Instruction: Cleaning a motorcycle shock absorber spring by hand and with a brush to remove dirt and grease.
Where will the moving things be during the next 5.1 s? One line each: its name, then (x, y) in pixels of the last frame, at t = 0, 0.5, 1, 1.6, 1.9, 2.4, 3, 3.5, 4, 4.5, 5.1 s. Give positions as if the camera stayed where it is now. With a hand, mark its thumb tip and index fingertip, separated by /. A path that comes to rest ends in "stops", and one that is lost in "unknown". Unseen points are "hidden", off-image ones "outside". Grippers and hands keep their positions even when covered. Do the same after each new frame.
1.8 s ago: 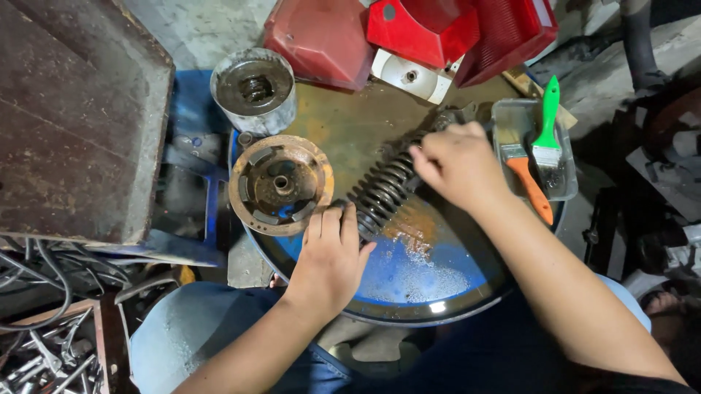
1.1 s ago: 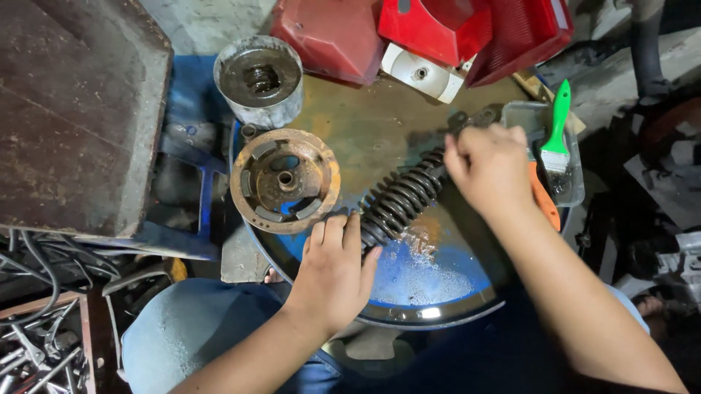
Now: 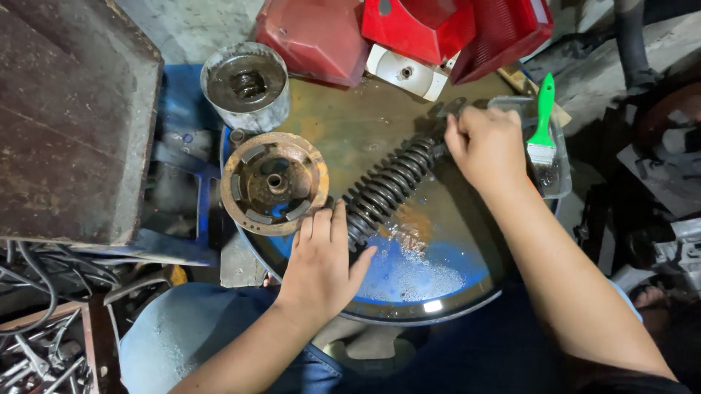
right hand: (448, 120)/(464, 138) (426, 131)/(446, 145) (408, 144)/(429, 159) (427, 128)/(446, 146) (384, 178)/(408, 198) (387, 179)/(408, 197) (379, 184)/(401, 202) (397, 164)/(420, 186) (411, 152)/(431, 171) (431, 136)/(448, 156) (423, 143)/(441, 159)

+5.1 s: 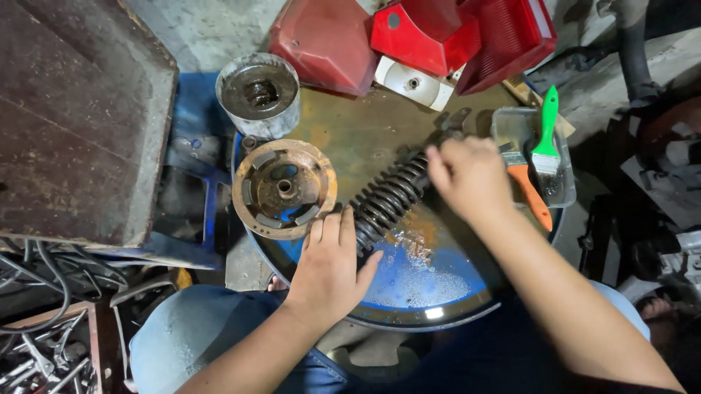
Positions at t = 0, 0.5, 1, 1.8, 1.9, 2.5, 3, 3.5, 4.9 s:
small dark scrubbing brush: hidden hidden hidden (461, 164) (480, 151) (488, 147) hidden hidden hidden
right hand: (428, 153)/(446, 168) (439, 141)/(455, 160) (444, 135)/(461, 152) (391, 189)/(413, 208) (403, 169)/(425, 187) (412, 160)/(432, 177) (385, 195)/(407, 212) (390, 190)/(412, 207) (430, 136)/(449, 154)

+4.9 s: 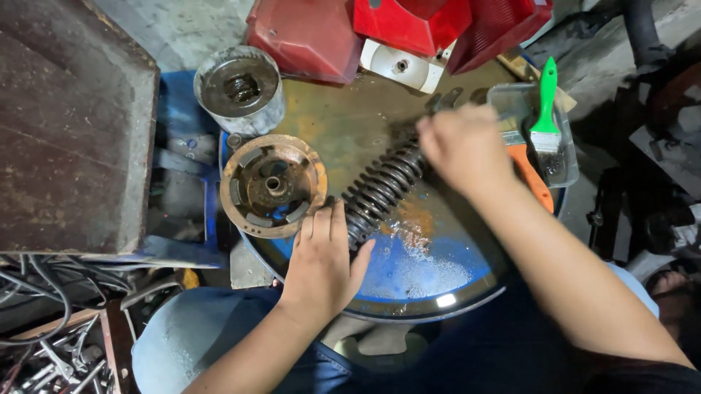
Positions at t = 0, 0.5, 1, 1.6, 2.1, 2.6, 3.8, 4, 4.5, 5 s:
black coil-spring shock absorber: (383, 184) (377, 182) (385, 182) (385, 180) (388, 181) (395, 184) (390, 183) (391, 180) (380, 174) (380, 169)
small dark scrubbing brush: hidden hidden (449, 132) (425, 142) (425, 140) (434, 151) (423, 138) (428, 139) (422, 138) (428, 144)
left hand: (372, 244)/(338, 202) (371, 246)/(337, 203) (371, 242)/(339, 203) (371, 243)/(340, 204) (375, 245)/(344, 209) (377, 248)/(347, 208) (378, 239)/(344, 200) (372, 240)/(347, 202) (363, 225)/(331, 196) (366, 225)/(340, 182)
right hand: (421, 123)/(442, 140) (379, 183)/(401, 196) (459, 126)/(474, 138) (437, 156)/(436, 154) (438, 152)/(436, 147) (450, 159)/(457, 165) (439, 154)/(433, 142) (452, 165)/(436, 146) (442, 163)/(432, 148) (447, 165)/(441, 156)

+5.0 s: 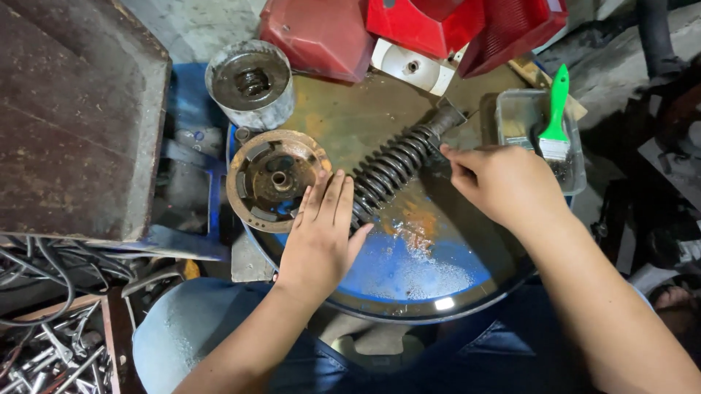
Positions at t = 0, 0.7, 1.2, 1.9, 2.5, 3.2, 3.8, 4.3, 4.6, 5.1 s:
small dark scrubbing brush: (438, 147) (442, 150) (431, 142) (450, 154) (449, 142) (447, 150) (435, 141) (443, 147) stops
left hand: (373, 225)/(349, 180) (364, 232)/(350, 183) (369, 229)/(351, 186) (372, 232)/(350, 187) (371, 230)/(352, 182) (369, 229)/(360, 181) stops
right hand: (457, 168)/(451, 160) (455, 161)/(453, 154) (445, 158)/(432, 139) (458, 168)/(455, 152) (461, 157)/(453, 129) (464, 162)/(457, 147) (447, 157)/(442, 145) (459, 165)/(459, 157) (454, 158)/(448, 148) (456, 160)/(453, 152)

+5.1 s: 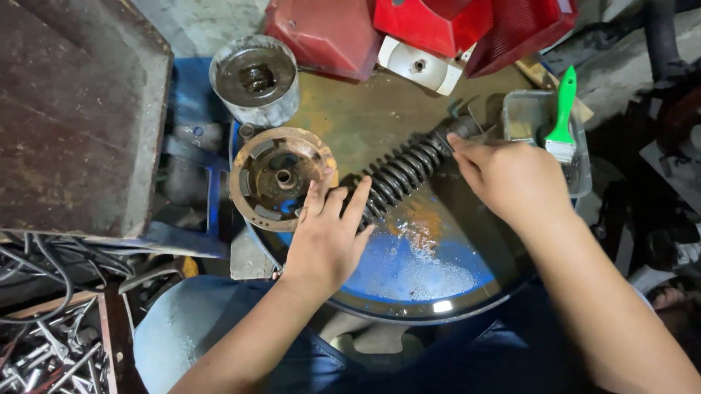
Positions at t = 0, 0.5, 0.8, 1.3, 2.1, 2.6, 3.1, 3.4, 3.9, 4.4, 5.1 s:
small dark scrubbing brush: (447, 143) (438, 140) (448, 145) (464, 139) (451, 146) (441, 142) (441, 139) (447, 141) (463, 147) (450, 139) (449, 142)
left hand: (371, 225)/(368, 178) (373, 224)/(370, 179) (371, 225)/(366, 179) (373, 225)/(364, 180) (373, 225)/(365, 178) (373, 224)/(364, 178) (374, 227)/(363, 181) (373, 227)/(360, 180) (375, 228)/(355, 189) (373, 227)/(355, 190) (373, 227)/(357, 195)
right hand: (462, 160)/(459, 151) (457, 158)/(442, 136) (466, 160)/(451, 148) (484, 157)/(474, 133) (464, 153)/(453, 147) (457, 162)/(444, 143) (459, 160)/(450, 142) (463, 160)/(452, 141) (484, 167)/(473, 141) (467, 154)/(461, 129) (465, 160)/(459, 132)

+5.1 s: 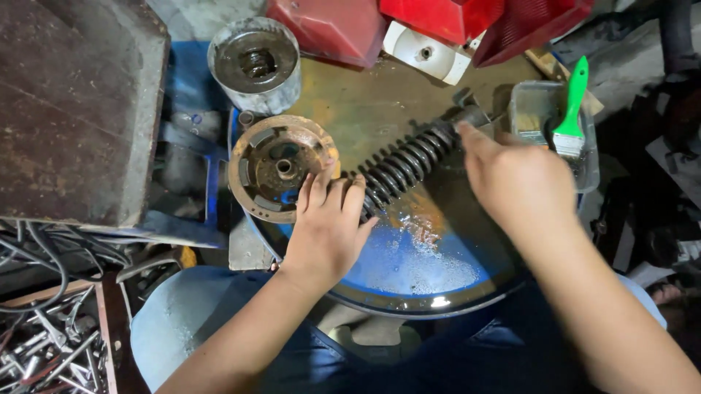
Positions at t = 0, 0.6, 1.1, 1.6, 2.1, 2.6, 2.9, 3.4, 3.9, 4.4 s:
right hand: (470, 152)/(466, 122) (491, 147)/(482, 131) (483, 151)/(474, 139) (472, 151)/(469, 143) (456, 148)/(455, 141) (466, 147)/(464, 142) (463, 146)/(461, 143) (470, 148)/(470, 146) (467, 146)/(459, 140) (468, 146)/(458, 136)

